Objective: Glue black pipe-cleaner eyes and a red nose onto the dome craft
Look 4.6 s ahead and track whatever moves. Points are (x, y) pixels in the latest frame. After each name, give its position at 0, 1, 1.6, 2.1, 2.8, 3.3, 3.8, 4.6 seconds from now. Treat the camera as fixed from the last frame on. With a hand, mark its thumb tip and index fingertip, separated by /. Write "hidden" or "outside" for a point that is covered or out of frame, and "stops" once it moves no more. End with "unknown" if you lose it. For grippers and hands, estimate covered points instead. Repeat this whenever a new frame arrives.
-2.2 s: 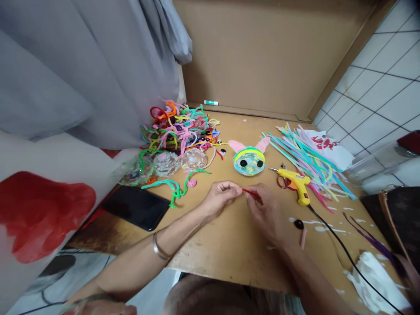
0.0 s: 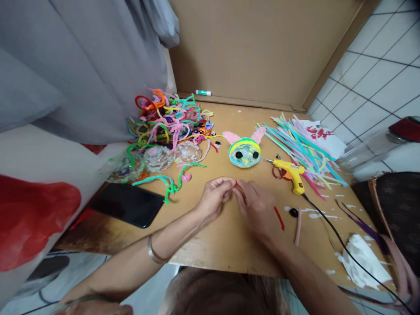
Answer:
left hand: (238, 182)/(235, 187) (240, 194)/(236, 197) (238, 183)/(234, 186) (240, 183)/(235, 192) (239, 180)/(234, 186) (238, 180)/(231, 186) (236, 181)/(232, 189) (242, 186)/(237, 189)
right hand: (237, 190)/(236, 189) (241, 196)/(238, 194) (237, 190)/(235, 191) (240, 189)/(239, 192) (246, 188)/(241, 192) (234, 188)/(236, 185) (237, 189)/(235, 188) (247, 187)/(243, 190)

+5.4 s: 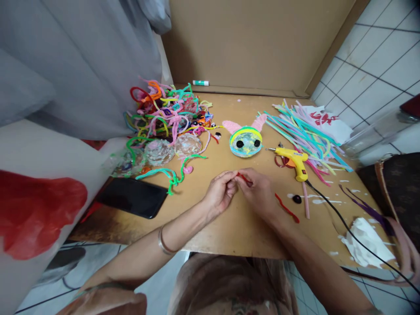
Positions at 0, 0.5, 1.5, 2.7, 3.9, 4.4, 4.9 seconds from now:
left hand: (239, 173)/(232, 177) (243, 178)/(239, 183) (240, 178)/(237, 180) (241, 181)/(239, 182) (244, 181)/(239, 185) (244, 173)/(238, 177) (240, 170)/(235, 172)
right hand: (237, 178)/(235, 177) (241, 181)/(240, 181) (244, 180)/(242, 185) (245, 174)/(245, 179) (251, 169)/(250, 175) (249, 173)/(244, 178) (239, 176)/(236, 172)

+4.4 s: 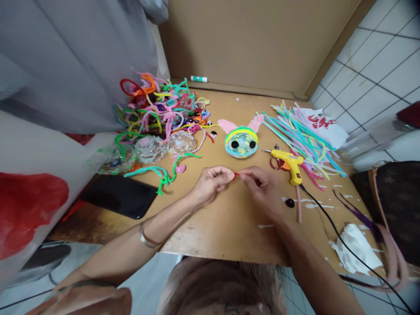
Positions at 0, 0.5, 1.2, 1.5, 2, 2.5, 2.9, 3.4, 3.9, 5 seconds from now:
red pipe cleaner: (238, 174) (238, 177) (241, 177) (243, 181) (237, 175) (239, 181) (240, 177) (243, 181) (241, 179) (242, 183)
left hand: (237, 175)/(232, 179) (233, 172)/(228, 174) (235, 173)/(232, 180) (237, 181)/(235, 185) (235, 174)/(230, 176) (234, 173)/(229, 177) (232, 168)/(229, 179) (238, 178)/(233, 182) (235, 170)/(231, 177) (238, 181)/(234, 185)
right hand: (243, 176)/(238, 180) (233, 178)/(230, 174) (235, 179)/(232, 176) (235, 183)/(231, 182) (238, 179)/(236, 185) (232, 178)/(233, 177) (234, 178)/(231, 175) (236, 182)/(230, 176) (232, 179)/(231, 176) (235, 183)/(232, 184)

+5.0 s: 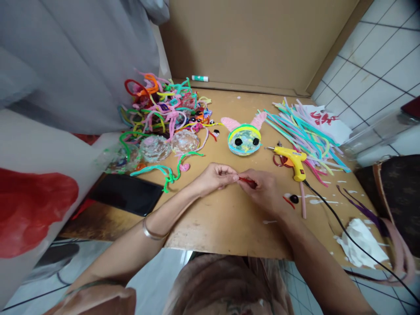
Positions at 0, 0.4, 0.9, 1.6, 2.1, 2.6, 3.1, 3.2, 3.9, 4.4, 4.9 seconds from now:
red pipe cleaner: (247, 180) (242, 170) (245, 176) (248, 174) (246, 177) (241, 172) (239, 169) (238, 168) (241, 167) (242, 171) (245, 171)
left hand: (243, 177)/(239, 182) (241, 168)/(236, 172) (240, 168)/(232, 174) (242, 168)/(238, 175) (243, 178)/(238, 178) (240, 173)/(234, 176) (236, 166)/(230, 169) (234, 164)/(228, 167) (240, 164)/(233, 168) stops
right hand: (239, 180)/(236, 182) (244, 175)/(241, 179) (237, 175)/(235, 171) (241, 174)/(240, 173) (241, 179)/(237, 178) (245, 175)/(243, 177) (244, 174)/(244, 180) (245, 174)/(245, 181) (237, 172)/(238, 165) (237, 171)/(236, 170) (240, 172)/(239, 172)

